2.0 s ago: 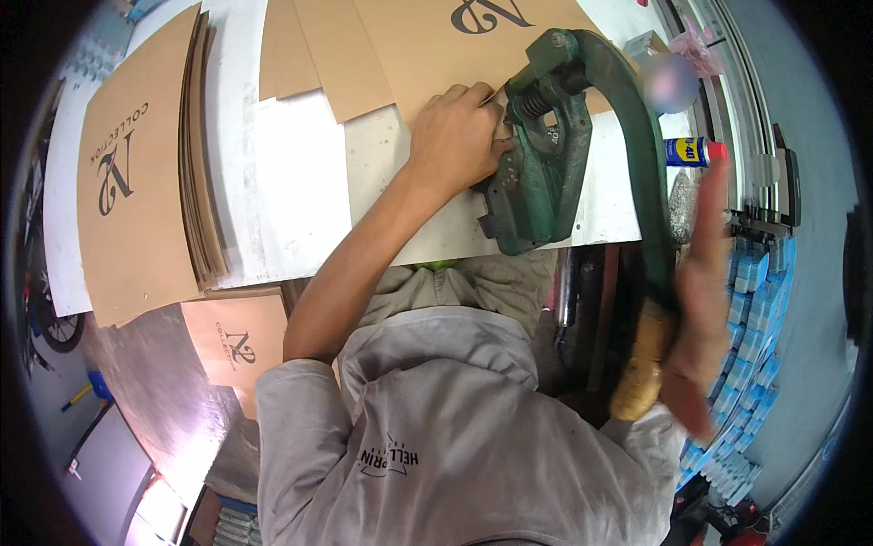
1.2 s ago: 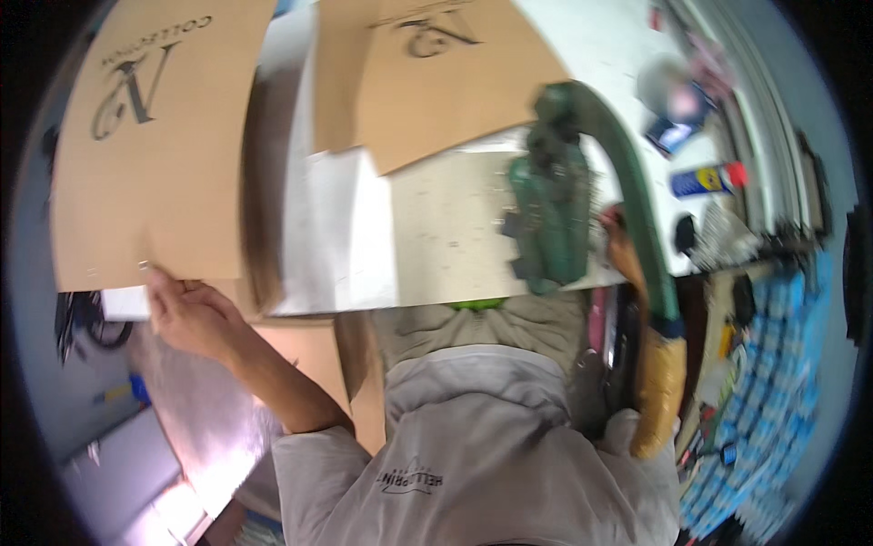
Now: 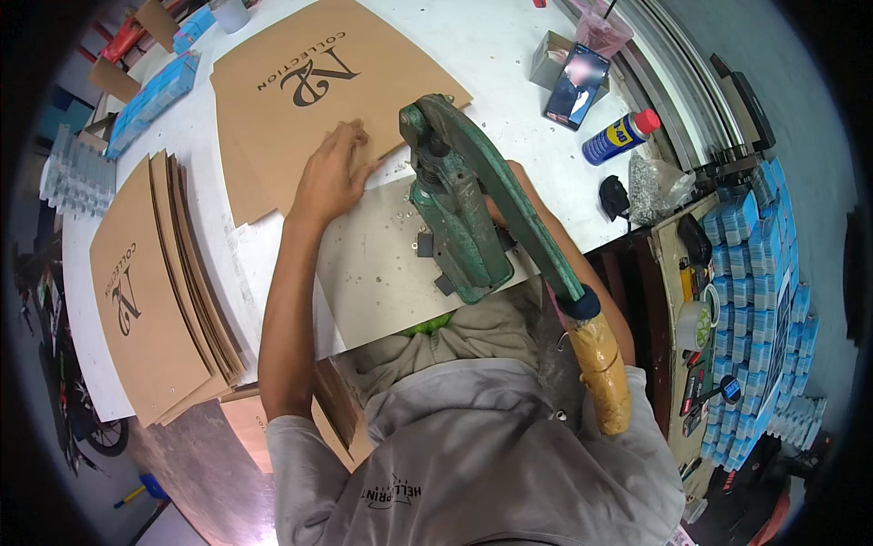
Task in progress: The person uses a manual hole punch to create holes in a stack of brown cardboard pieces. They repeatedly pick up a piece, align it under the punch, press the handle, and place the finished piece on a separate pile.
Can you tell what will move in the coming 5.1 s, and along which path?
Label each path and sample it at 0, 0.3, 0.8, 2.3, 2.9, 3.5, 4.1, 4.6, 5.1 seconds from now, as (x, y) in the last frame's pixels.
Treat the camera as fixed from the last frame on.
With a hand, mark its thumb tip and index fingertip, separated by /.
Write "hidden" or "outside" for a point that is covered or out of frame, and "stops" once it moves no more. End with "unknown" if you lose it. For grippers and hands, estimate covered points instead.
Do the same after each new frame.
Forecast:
brown printed paper bag: (334, 93) (330, 112) (342, 146) (338, 128) (342, 126) (382, 119) (389, 125) (260, 132) (290, 149)
green lever punch press: (480, 205) (480, 205) (480, 205) (480, 205) (480, 205) (480, 205) (447, 198) (475, 189) (475, 189)
left hand: (374, 157)/(363, 135) (362, 177)/(375, 153) (419, 204)/(418, 182) (398, 184)/(410, 164) (339, 217)/(358, 179) (418, 196)/(415, 176) (422, 202)/(416, 180) (253, 158)/(258, 153) (361, 202)/(359, 208)
right hand: (464, 190)/(460, 177) (450, 161)/(440, 159) (458, 168)/(450, 176) (577, 151)/(565, 135) (457, 177)/(450, 165) (465, 167)/(459, 174) (490, 377)/(461, 300) (518, 175)/(514, 160) (521, 182)/(517, 177)

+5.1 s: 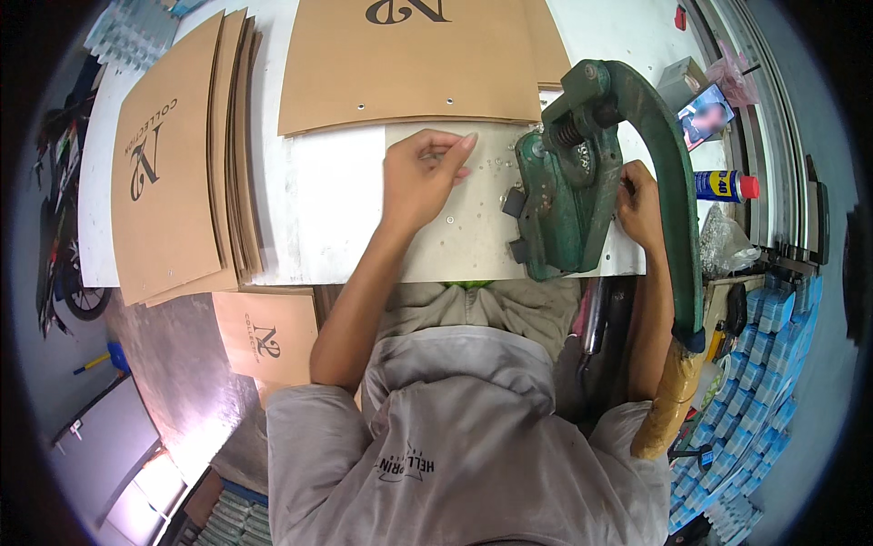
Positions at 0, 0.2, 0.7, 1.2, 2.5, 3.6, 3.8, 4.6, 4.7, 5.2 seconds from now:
brown printed paper bag: (409, 48) (409, 48) (435, 51) (452, 62) (452, 44) (475, 39) (475, 38) (453, 11) stops
left hand: (466, 135)/(459, 141) (416, 122)/(415, 102) (455, 116)/(466, 104) (508, 126)/(512, 113) (456, 159)/(469, 131) (442, 125)/(463, 107) (433, 128)/(457, 109) (411, 112)/(400, 101) (411, 114)/(400, 99) (415, 120)/(405, 106)
right hand: (620, 186)/(619, 180) (621, 180)/(620, 177) (563, 168)/(559, 146) (590, 127)/(573, 118) (619, 162)/(619, 148) (580, 159)/(578, 141) (595, 161)/(592, 151) (627, 237)/(629, 239) (630, 241)/(632, 242) (632, 234)/(634, 235)

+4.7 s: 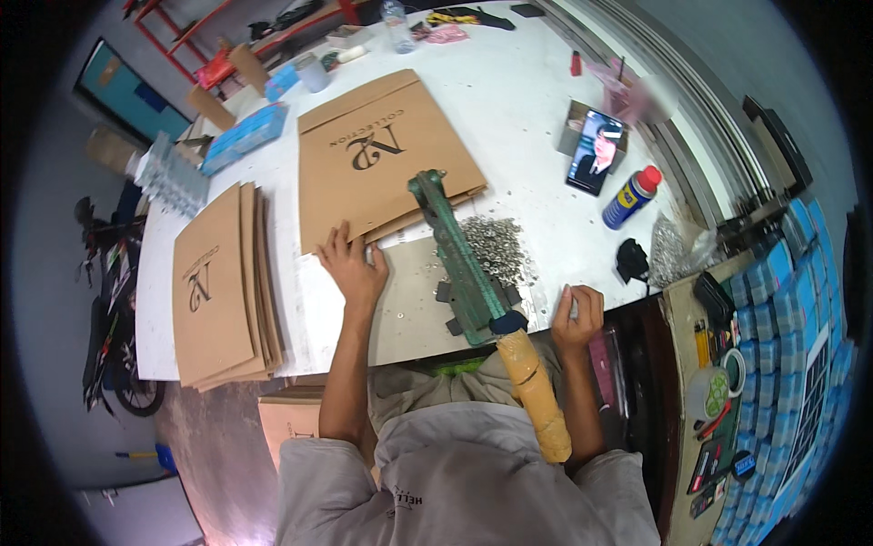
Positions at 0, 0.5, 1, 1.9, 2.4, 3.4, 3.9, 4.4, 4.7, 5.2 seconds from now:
red utility knife: (576, 63) (576, 63) (576, 63) (576, 63) (531, 110) (740, 278) (577, 252) (545, 235) stops
left hand: (371, 249)/(362, 239) (373, 253)/(365, 244) (411, 162)/(410, 168) (436, 185)/(426, 192) (429, 182)/(420, 189) (411, 197)/(406, 190) (405, 219)/(401, 211) (411, 220)/(405, 214) stops
right hand: (569, 289)/(571, 289) (571, 282)/(574, 282) (519, 94)/(528, 73) (590, 93)/(617, 82) (529, 97)/(537, 83) (742, 201)/(725, 180) (575, 239)/(560, 223) (526, 222)/(521, 218) stops

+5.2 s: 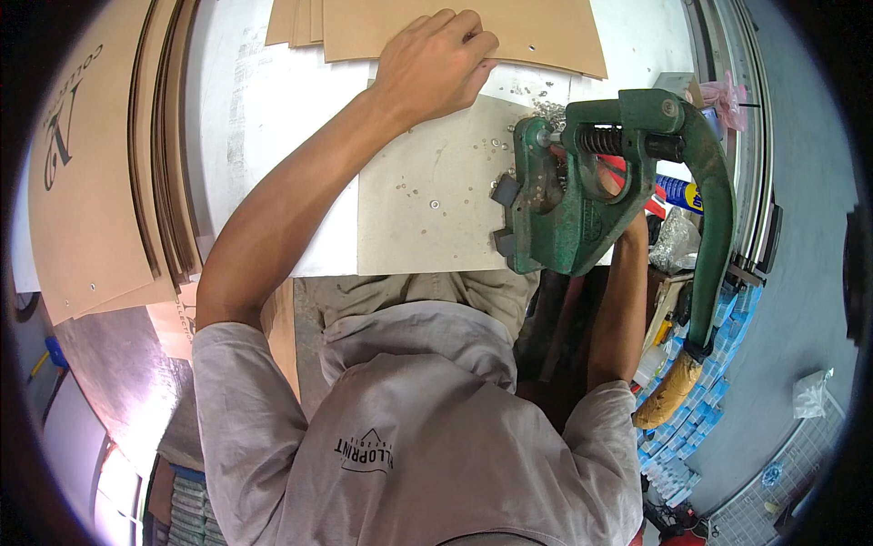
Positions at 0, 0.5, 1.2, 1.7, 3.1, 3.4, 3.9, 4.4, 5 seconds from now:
brown printed paper bag: (461, 14) (461, 14) (461, 14) (461, 14) outside outside (545, 29) (546, 39) (530, 44)
red utility knife: (633, 186) (630, 190) (658, 211) (623, 186) (640, 202) stops
left hand: (492, 63)/(489, 50) (491, 61)/(486, 49) (488, 62)/(483, 50) (486, 59)/(493, 42) (403, 30)/(433, 24) (422, 50)/(450, 40) (515, 129)/(533, 110) (533, 145)/(534, 125) (530, 140)/(531, 121)
right hand: (609, 146)/(589, 130) (609, 144)/(588, 129) (634, 154)/(615, 141) (614, 183)/(624, 206) (549, 140)/(544, 121) (565, 137)/(551, 122) (580, 137)/(570, 141) (581, 140)/(577, 154) (725, 384)/(755, 306)

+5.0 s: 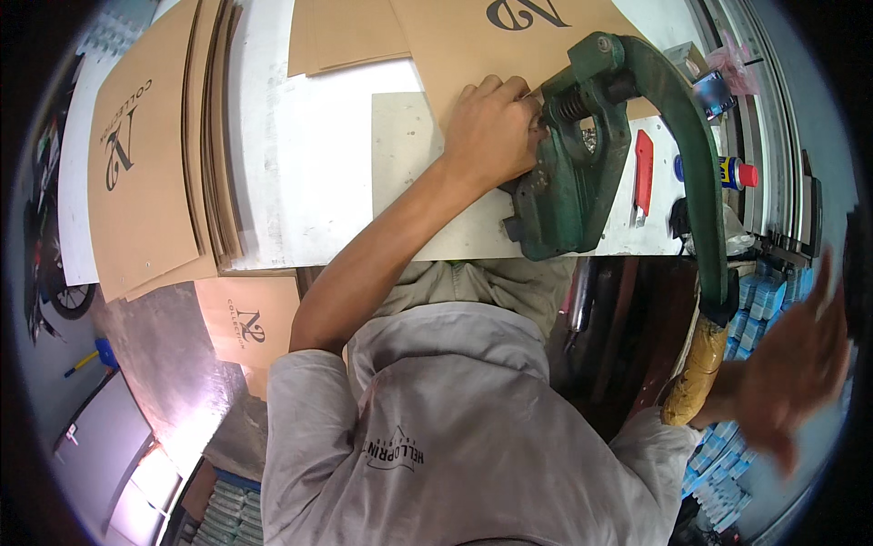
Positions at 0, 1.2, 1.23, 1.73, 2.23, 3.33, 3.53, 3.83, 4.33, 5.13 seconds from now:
brown printed paper bag: (511, 41) outside (252, 12) (132, 176) stops
brown printed paper bag: (352, 30) (352, 30) (352, 30) (352, 30) (352, 30) (352, 30) (352, 30) outside outside (446, 31)
left hand: (529, 129)/(528, 112) (278, 27)/(295, 24) (205, 71)/(222, 60) (156, 279)/(162, 279) (386, 231)/(379, 208) (470, 44)/(470, 18) (471, 50)/(472, 24) (481, 46)/(480, 20) (464, 48)/(478, 37) (532, 136)/(529, 113)
right hand: (756, 348)/(773, 239) (605, 194)/(602, 170) (605, 190)/(600, 168) (602, 172)/(603, 167) (603, 172)/(604, 156) (569, 154)/(577, 126) (554, 139)/(557, 114) (549, 138)/(547, 115) (574, 128)/(569, 124) (573, 135)/(567, 131)

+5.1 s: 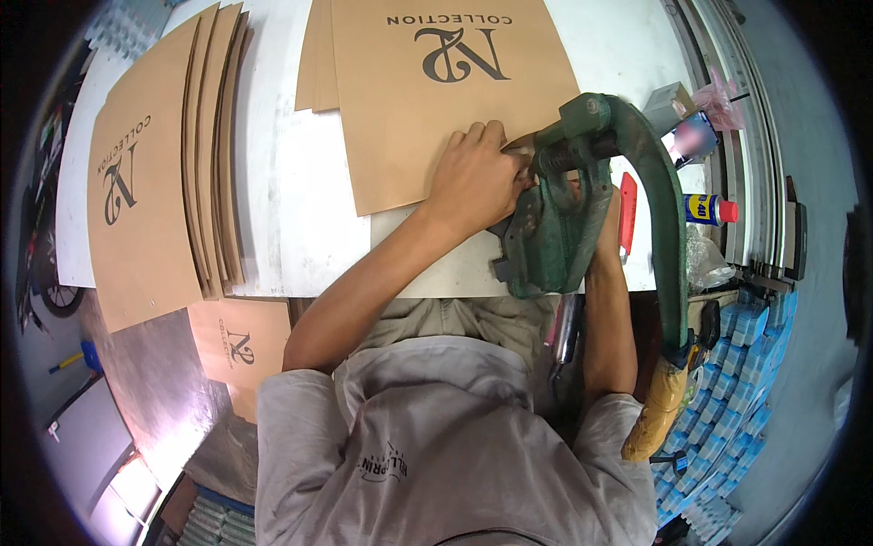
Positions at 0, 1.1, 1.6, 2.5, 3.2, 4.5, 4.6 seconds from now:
brown printed paper bag: (450, 79) (445, 56) (457, 58) (512, 86) (388, 39) (449, 77) (454, 78)
left hand: (524, 181)/(522, 159) (467, 170)/(486, 144) (418, 147)/(463, 117) (530, 183)/(528, 160) (403, 67)/(402, 69) (507, 163)/(516, 141) (523, 175)/(524, 150)
right hand: (563, 181)/(557, 176) (601, 225)/(602, 219) (541, 184)/(544, 161) (645, 343)/(670, 258) (600, 217)/(602, 210) (568, 163)/(557, 158) (579, 168)/(569, 169)

